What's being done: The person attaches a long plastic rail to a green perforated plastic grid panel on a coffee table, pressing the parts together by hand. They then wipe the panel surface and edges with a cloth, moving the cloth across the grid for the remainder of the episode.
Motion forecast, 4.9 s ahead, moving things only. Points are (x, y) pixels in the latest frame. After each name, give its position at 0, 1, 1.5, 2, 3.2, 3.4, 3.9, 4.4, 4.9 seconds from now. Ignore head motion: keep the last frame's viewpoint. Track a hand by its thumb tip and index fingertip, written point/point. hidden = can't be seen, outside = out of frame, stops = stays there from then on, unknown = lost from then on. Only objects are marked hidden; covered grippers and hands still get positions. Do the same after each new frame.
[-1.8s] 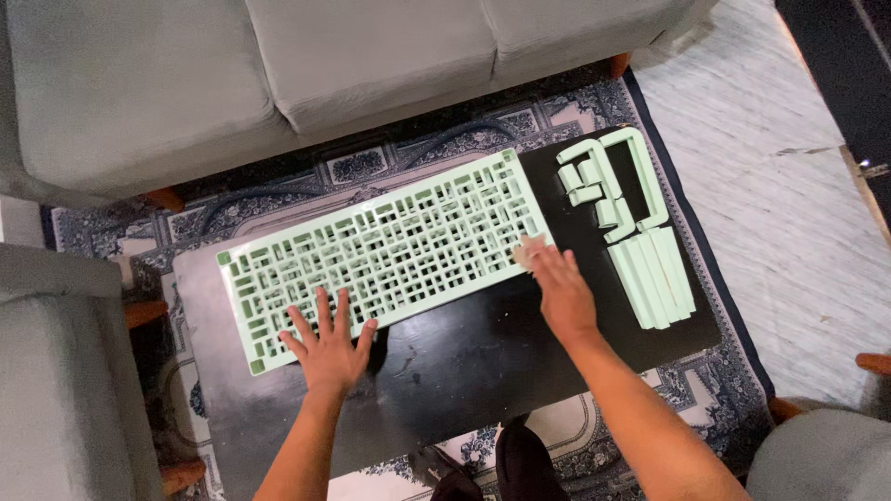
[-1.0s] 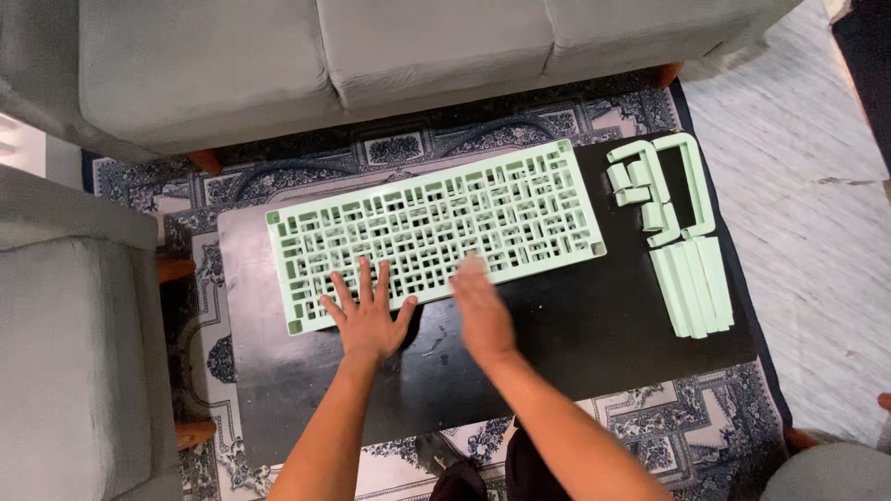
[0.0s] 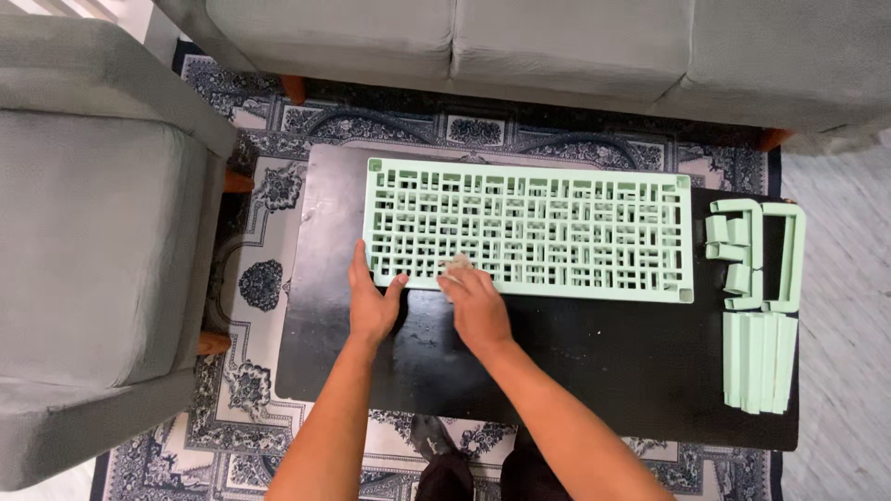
small beige cloth: (457, 267) (360, 278) (342, 283) (378, 276) (651, 285) (654, 282) (505, 280) (427, 271) (356, 271)
left hand: (403, 275)/(357, 240) (379, 292)/(358, 247) (375, 284)/(351, 247) (362, 277)/(356, 254) (441, 293)/(431, 254) (441, 293)/(432, 254) (442, 292)/(433, 254) (362, 286)/(360, 261) (351, 283)/(357, 262)
right hand: (455, 294)/(442, 282) (366, 282)/(358, 274) (346, 285)/(336, 270) (384, 287)/(372, 271) (656, 315)/(647, 289) (670, 319)/(663, 288) (508, 310)/(495, 285) (438, 293)/(424, 277) (365, 275)/(358, 255)

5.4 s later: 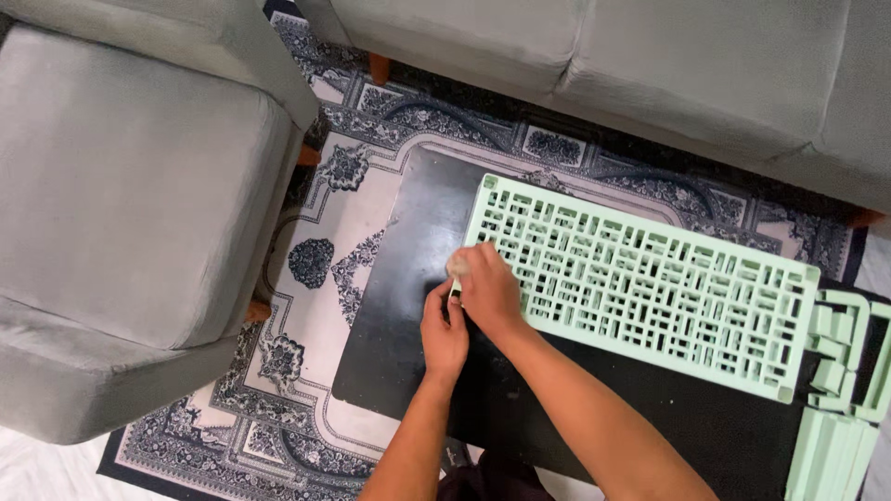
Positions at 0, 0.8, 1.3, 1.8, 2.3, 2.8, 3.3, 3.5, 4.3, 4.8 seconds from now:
small beige cloth: (457, 266) (471, 285) (476, 256) (496, 225) (552, 194) (536, 197) (521, 220) (504, 256) (506, 264) (513, 300)
left hand: (452, 297)/(450, 281) (459, 302)/(458, 285) (462, 301)/(463, 283) (464, 304)/(470, 255) (462, 305)/(470, 256) (473, 302)/(470, 256) stops
right hand: (468, 273)/(461, 258) (481, 303)/(476, 287) (490, 268)/(490, 249) (505, 231)/(509, 219) (553, 217)/(552, 192) (528, 215)/(527, 205) (516, 242)/(518, 232) (506, 267)/(507, 261) (500, 286)/(505, 279) (534, 330)/(519, 311)

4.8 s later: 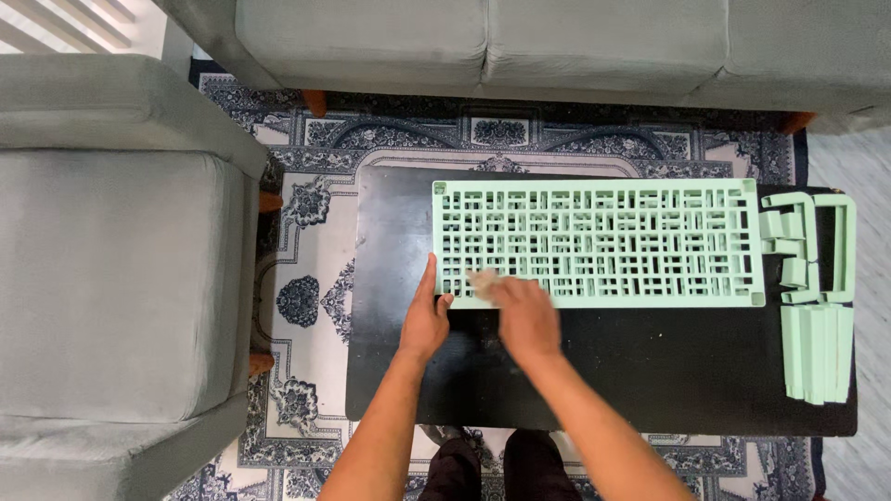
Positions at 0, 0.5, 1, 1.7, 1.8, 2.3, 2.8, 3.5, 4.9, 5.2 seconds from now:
small beige cloth: (483, 283) (485, 277) (483, 274) (471, 222) (481, 212) (531, 189) (513, 202) (501, 206) (527, 282) (534, 293)
left hand: (446, 297)/(429, 255) (476, 305)/(434, 252) (479, 308)/(436, 252) (479, 305)/(437, 249) (477, 306)/(436, 251) (479, 305)/(435, 250) (478, 306)/(435, 254) (481, 305)/(435, 252) (472, 305)/(432, 256) (471, 306)/(432, 257)
right hand: (508, 305)/(490, 291) (489, 312)/(476, 299) (496, 272)/(492, 263) (487, 231)/(480, 221) (494, 218)/(489, 209) (546, 196)/(540, 189) (528, 226)/(511, 220) (519, 220)/(508, 215) (533, 302)/(512, 291) (548, 310)/(531, 298)

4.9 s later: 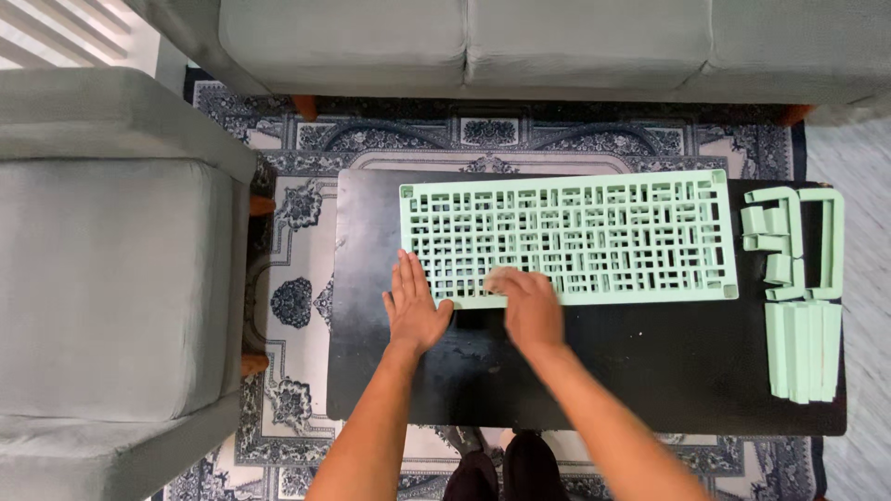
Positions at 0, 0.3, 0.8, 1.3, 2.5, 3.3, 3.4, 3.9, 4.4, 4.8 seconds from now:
small beige cloth: (498, 280) (507, 291) (508, 268) (510, 242) (489, 194) (546, 183) (538, 185) (524, 224) (514, 245) (543, 248)
left hand: (447, 303)/(408, 254) (446, 304)/(407, 255) (486, 306)/(451, 253) (486, 306)/(449, 253) (486, 304)/(452, 252) (487, 303)/(451, 250) (487, 301)/(450, 249) (486, 302)/(450, 250) stops
right hand: (504, 300)/(484, 290) (521, 308)/(503, 296) (521, 283)/(507, 266) (514, 256)/(502, 249) (497, 201)/(488, 198) (551, 196)/(544, 178) (545, 205)/(531, 190) (534, 227)/(528, 215) (535, 266)/(511, 252) (549, 267)/(528, 253)

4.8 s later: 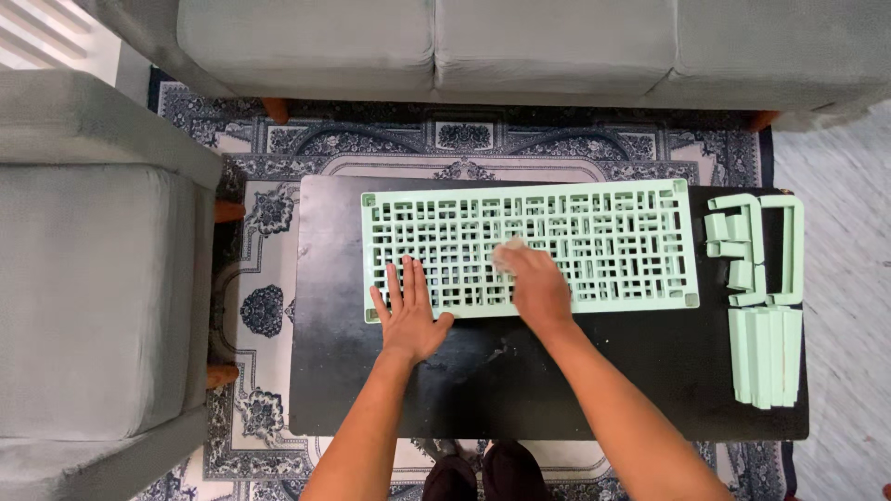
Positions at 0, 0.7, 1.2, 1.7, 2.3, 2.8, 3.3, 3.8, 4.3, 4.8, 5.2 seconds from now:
small beige cloth: (507, 255) (492, 276) (513, 295) (518, 301) (517, 278) (531, 267) (513, 270) (532, 226) (502, 214) (538, 209) (527, 212)
left hand: (449, 316)/(413, 261) (447, 318)/(411, 263) (444, 319)/(410, 261) (492, 318)/(457, 263) (492, 318)/(460, 261) (492, 318)/(459, 262) (491, 317)/(459, 262) (491, 315)/(459, 261) (492, 315)/(460, 259) (492, 314)/(462, 263) (499, 324)/(461, 262)
right hand: (513, 274)/(492, 260) (502, 287)/(485, 274) (518, 315)/(502, 302) (523, 312)/(512, 300) (531, 288)/(526, 277) (527, 279)/(528, 271) (526, 280)/(522, 267) (525, 236)/(531, 229) (508, 217)/(504, 205) (536, 222)/(529, 215) (542, 222)/(528, 213)

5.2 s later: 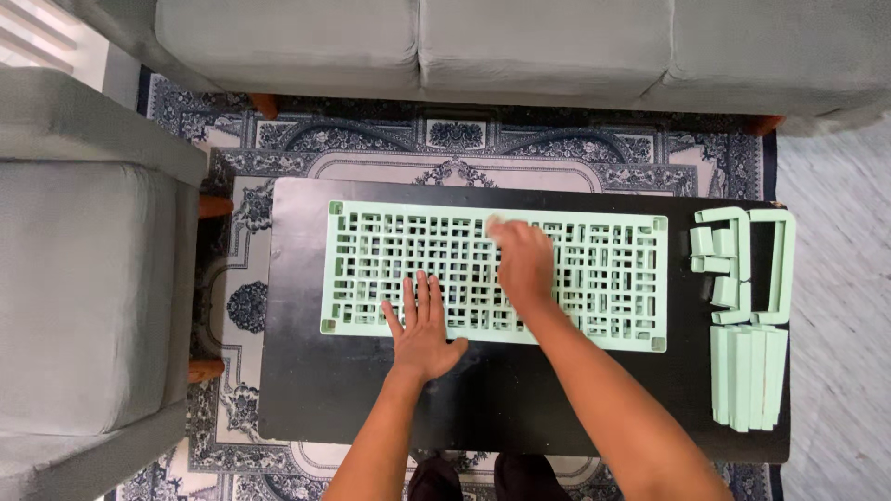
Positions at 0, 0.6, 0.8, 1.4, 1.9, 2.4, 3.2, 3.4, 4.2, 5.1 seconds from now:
small beige cloth: (496, 227) (487, 267) (519, 260) (488, 266) (496, 277) (506, 290) (491, 319) (494, 326) (512, 313) (506, 292)
left hand: (465, 342)/(428, 277) (465, 340)/(429, 275) (470, 347)/(428, 278) (468, 344)/(427, 276) (467, 344)/(427, 276) (467, 344)/(428, 277) (469, 342)/(427, 274) (470, 341)/(426, 275) (500, 351)/(457, 272) (502, 353)/(457, 274)
right hand: (511, 238)/(497, 228) (513, 277)/(489, 272) (529, 289)/(515, 271) (511, 282)/(492, 268) (504, 307)/(498, 277) (509, 299)/(519, 293) (508, 339)/(494, 322) (506, 345)/(492, 335) (533, 333)/(521, 316) (526, 316)/(507, 308)

